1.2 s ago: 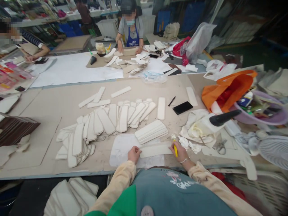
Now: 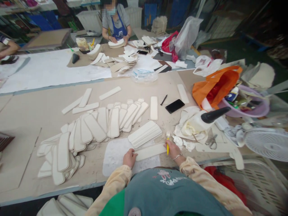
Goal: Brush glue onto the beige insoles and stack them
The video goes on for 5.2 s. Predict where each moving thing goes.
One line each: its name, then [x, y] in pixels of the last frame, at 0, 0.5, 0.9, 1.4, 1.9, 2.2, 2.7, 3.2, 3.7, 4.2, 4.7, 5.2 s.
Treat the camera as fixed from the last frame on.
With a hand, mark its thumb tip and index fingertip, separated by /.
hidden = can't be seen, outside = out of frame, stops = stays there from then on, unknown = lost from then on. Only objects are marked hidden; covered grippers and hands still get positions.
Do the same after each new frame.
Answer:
cream padded insole: [150, 152] [150, 151] [149, 151] [149, 151] [155, 153] [156, 153] [155, 151] [151, 148] [146, 146] [142, 145] [138, 143] [139, 142]
yellow-handled glue brush: [168, 147] [167, 147] [166, 155] [167, 154] [178, 153] [178, 154] [184, 158] [182, 155] [177, 154] [172, 152] [167, 150] [166, 150]
left hand: [137, 152]/[134, 152] [136, 152]/[134, 152] [136, 153]/[134, 152] [136, 153]/[134, 153] [147, 152]/[143, 148] [145, 135]/[140, 129] [143, 136]/[141, 132] [138, 134]/[137, 129] [131, 133]/[130, 128] [127, 132]/[126, 128] [125, 132]/[123, 128] [125, 131]/[123, 127]
right hand: [166, 145]/[165, 145] [166, 145]/[164, 144] [164, 152]/[162, 153] [167, 152]/[164, 151] [169, 152]/[173, 148] [166, 158]/[172, 152] [171, 156]/[176, 155] [170, 154]/[175, 152] [166, 151]/[170, 151] [162, 148]/[166, 149] [158, 147]/[162, 147] [158, 144]/[161, 147]

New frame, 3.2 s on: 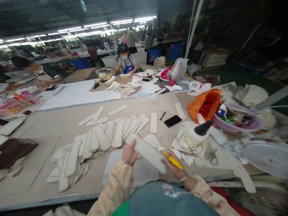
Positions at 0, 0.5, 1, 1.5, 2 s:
cream padded insole: [147, 152] [142, 151] [140, 150] [137, 149] [138, 148]
yellow-handled glue brush: [174, 161] [169, 159] [165, 158] [161, 156] [160, 156]
left hand: [136, 139]/[136, 135] [131, 140]/[131, 135] [128, 139]/[128, 136] stops
right hand: [163, 159]/[168, 158] [160, 156]/[164, 157] [156, 154]/[160, 156] [153, 153]/[157, 154] [153, 150]/[157, 153]

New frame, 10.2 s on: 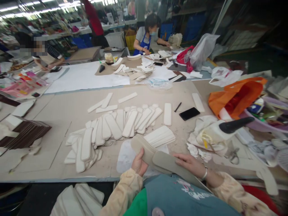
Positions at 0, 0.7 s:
stack of beige insoles: [166, 162] [164, 173]
left hand: [144, 148]/[145, 145] [160, 173]/[158, 164]
right hand: [175, 162]/[169, 160] [183, 200]/[163, 181]

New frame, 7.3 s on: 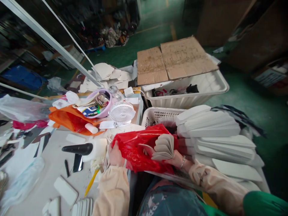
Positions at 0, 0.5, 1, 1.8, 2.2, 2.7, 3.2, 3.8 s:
stack of beige insoles: [163, 148] [172, 142] [171, 138] outside outside outside outside outside
red plastic bag: [137, 149] [122, 165] [122, 165] [122, 165] [122, 165] [122, 165] [122, 165] hidden
left hand: [119, 139]/[118, 139] [155, 155]/[150, 145] [151, 149]/[149, 139] outside outside outside outside outside

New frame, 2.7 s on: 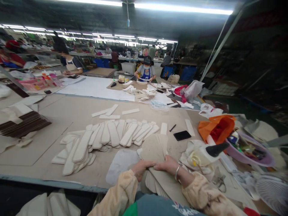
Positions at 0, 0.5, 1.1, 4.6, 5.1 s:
stack of beige insoles: [158, 165] [157, 151] [154, 135] hidden hidden
left hand: [156, 164]/[157, 155] [154, 144]/[152, 141] [154, 131]/[153, 129] unknown
right hand: [155, 169]/[154, 161] [154, 151]/[157, 148] [152, 133]/[155, 130] unknown

